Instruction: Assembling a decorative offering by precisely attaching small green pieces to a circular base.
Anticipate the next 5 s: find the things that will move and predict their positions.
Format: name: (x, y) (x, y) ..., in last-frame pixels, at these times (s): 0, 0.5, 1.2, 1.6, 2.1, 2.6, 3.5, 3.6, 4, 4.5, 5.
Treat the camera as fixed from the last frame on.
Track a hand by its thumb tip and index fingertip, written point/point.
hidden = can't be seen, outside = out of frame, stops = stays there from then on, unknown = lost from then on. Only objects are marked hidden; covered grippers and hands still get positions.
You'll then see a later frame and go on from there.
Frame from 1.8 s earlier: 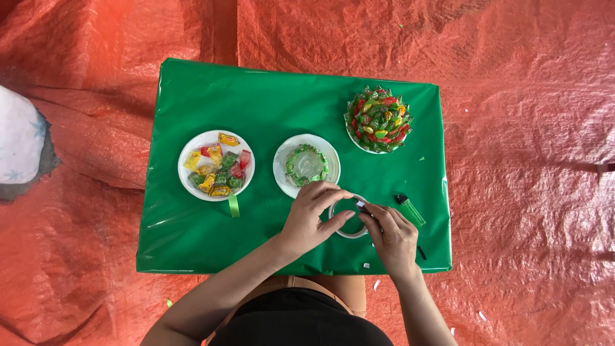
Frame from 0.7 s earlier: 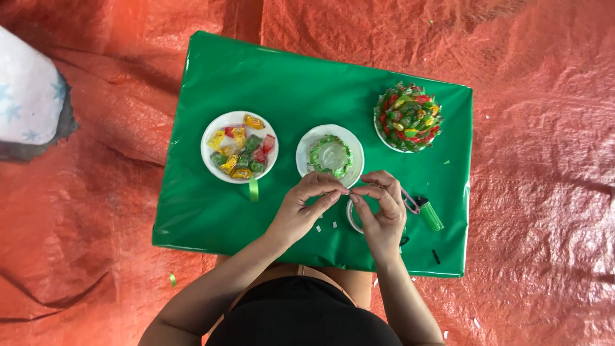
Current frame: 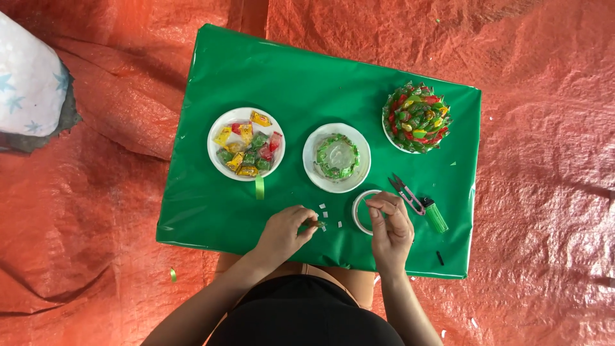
green wrapped candy with orange patch: (315, 224) (325, 189) (329, 176) (326, 179) (329, 168) (335, 166) (327, 168) (327, 168) (316, 154) (329, 173) (333, 172)
small white piece of tape: (365, 200) (334, 186) (338, 168) (357, 163) (382, 157) (343, 178) (327, 182) (330, 184) (372, 157) (344, 185) (336, 184)
left hand: (316, 228)/(315, 222) (323, 199)/(321, 179) (321, 184)/(329, 172) (317, 185)/(327, 172) (330, 180)/(333, 160) (332, 175)/(339, 157) (330, 174)/(320, 164) (331, 176)/(324, 165) (314, 164)/(317, 152) (323, 169)/(338, 161) (325, 171)/(338, 164)
right hand: (371, 206)/(369, 203) (336, 197)/(348, 174) (348, 179)/(353, 158) (389, 166)/(402, 144) (375, 188)/(388, 163) (335, 182)/(370, 160) (334, 185)/(364, 148) (332, 184)/(361, 148) (372, 173)/(378, 157) (347, 186)/(350, 183) (339, 177)/(340, 177)

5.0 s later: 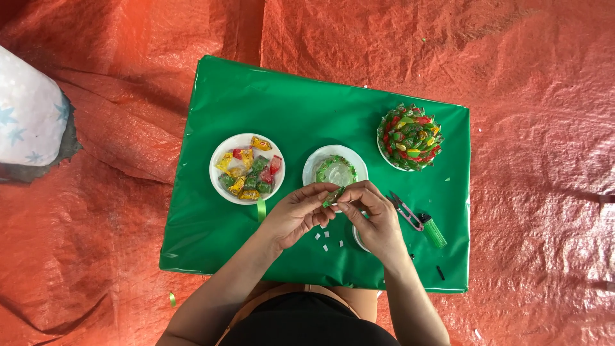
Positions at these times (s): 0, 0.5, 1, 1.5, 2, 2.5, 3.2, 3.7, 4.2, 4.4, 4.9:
small white piece of tape: (335, 209) (335, 208) (331, 204) (332, 204) (332, 204) (332, 203) (331, 199) (332, 194) hidden hidden hidden
left hand: (324, 195)/(336, 187) (324, 197)/(335, 188) (318, 198)/(327, 188) (324, 198)/(329, 187) (321, 199)/(332, 192) (329, 207)/(338, 187) (325, 200)/(323, 200) (327, 201)/(326, 201) (334, 204)/(332, 204) stops
right hand: (339, 203)/(339, 203) (338, 200)/(339, 201) (338, 201)/(337, 201) (331, 197)/(332, 196) (333, 201)/(339, 183) (338, 198)/(338, 189) (337, 203)/(339, 200) stops

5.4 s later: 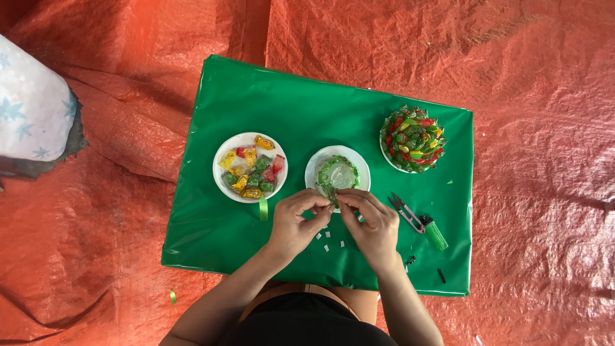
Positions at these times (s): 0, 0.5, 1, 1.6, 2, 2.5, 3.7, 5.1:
green wrapped candy with orange patch: (332, 198) (326, 198) (340, 240) (352, 198) (372, 189) (370, 181) (348, 205) (339, 206)
left hand: (330, 205)/(330, 205) (322, 209)/(321, 209) (331, 243)/(333, 246) (319, 199)/(329, 201) (97, 109)/(89, 82) (308, 191)/(290, 151) (327, 206)/(321, 155) (335, 209)/(325, 154)
right hand: (341, 197)/(338, 196) (360, 226)/(357, 229) (348, 236)/(347, 228) (362, 200)/(363, 192) (383, 194)/(383, 186) (373, 192)/(377, 179) (353, 206)/(354, 202) (339, 207)/(345, 202)

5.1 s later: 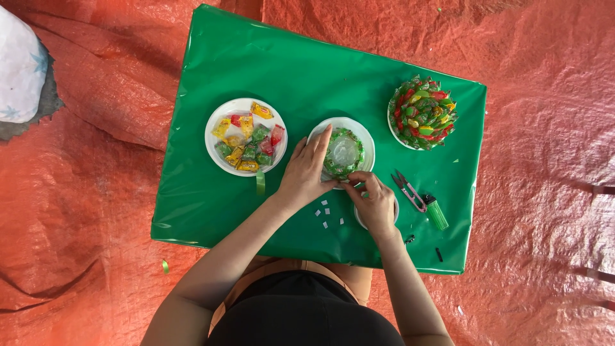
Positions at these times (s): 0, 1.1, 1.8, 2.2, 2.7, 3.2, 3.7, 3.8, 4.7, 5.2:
green wrapped candy with orange patch: (343, 182) (344, 182) (342, 184) (341, 188) (379, 180) (395, 169) (380, 161) (379, 159) (376, 157) (353, 153)
left hand: (338, 184)/(332, 124) (339, 188)/(333, 126) (336, 179)/(334, 128) (336, 179)/(333, 127) (335, 184)/(333, 129) (343, 189)/(348, 110) (337, 177)/(355, 113) (339, 182)/(355, 115) (341, 188)/(340, 118) (338, 188)/(328, 130)
right hand: (343, 182)/(350, 178) (344, 180)/(357, 182) (342, 183)/(344, 180) (347, 190)/(349, 188) (388, 182)/(390, 176) (406, 173)/(403, 169) (387, 171)/(392, 161) (384, 169)/(390, 157) (381, 162)/(380, 151) (357, 156)/(357, 151)

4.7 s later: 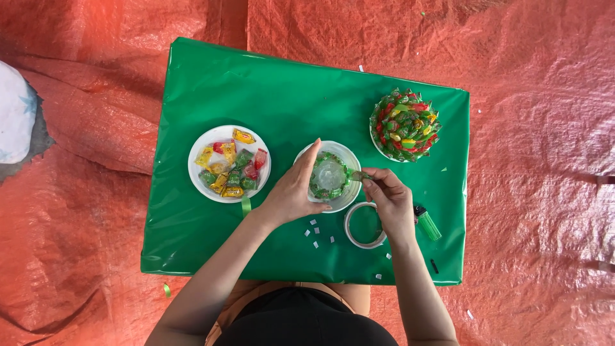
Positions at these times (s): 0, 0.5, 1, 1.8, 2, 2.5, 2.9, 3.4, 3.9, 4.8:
green wrapped candy with orange patch: (359, 176) (334, 175) (442, 154) (323, 167) (322, 165) (321, 165) (320, 164) (320, 160) stops
left hand: (328, 209)/(320, 141) (325, 209)/(308, 154) (325, 211)/(310, 159) (326, 204)/(311, 144) (327, 203)/(312, 142) (326, 201)/(313, 142) (327, 201)/(320, 150) (327, 200)/(322, 156) stops
right hand: (364, 181)/(363, 170) (339, 178)/(338, 173) (448, 155)/(454, 158) (335, 168)/(331, 166) (331, 166)/(328, 166) (329, 167)/(327, 168) (326, 166)/(324, 168) (326, 162)/(324, 163) (326, 165)/(322, 166) (330, 162)/(327, 157)

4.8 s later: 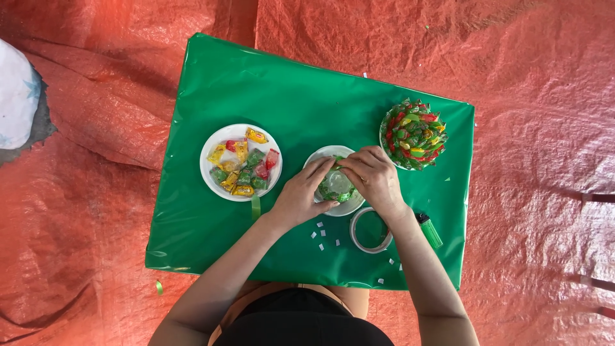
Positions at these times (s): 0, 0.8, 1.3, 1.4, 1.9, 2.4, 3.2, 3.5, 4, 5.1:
green wrapped candy: (245, 177) (245, 177) (245, 177) (245, 177) (245, 177) (245, 177) (247, 173) (252, 173) (316, 222) (350, 204)
left hand: (336, 202)/(336, 159) (340, 206)/(333, 156) (339, 208)/(332, 155) (338, 209)/(331, 155) (227, 156)/(225, 154) (246, 183)/(241, 169) (249, 180)/(248, 169) (265, 177)/(263, 164) (311, 215)/(320, 199) (332, 202)/(335, 191)
right hand: (342, 166)/(340, 161) (352, 174)/(350, 161) (342, 174)/(342, 160) (342, 176)/(343, 160) (379, 190)/(381, 180) (377, 195)/(375, 191) (375, 198)/(372, 195) (365, 202)/(362, 198) (323, 224)/(322, 214) (358, 211)/(359, 209)

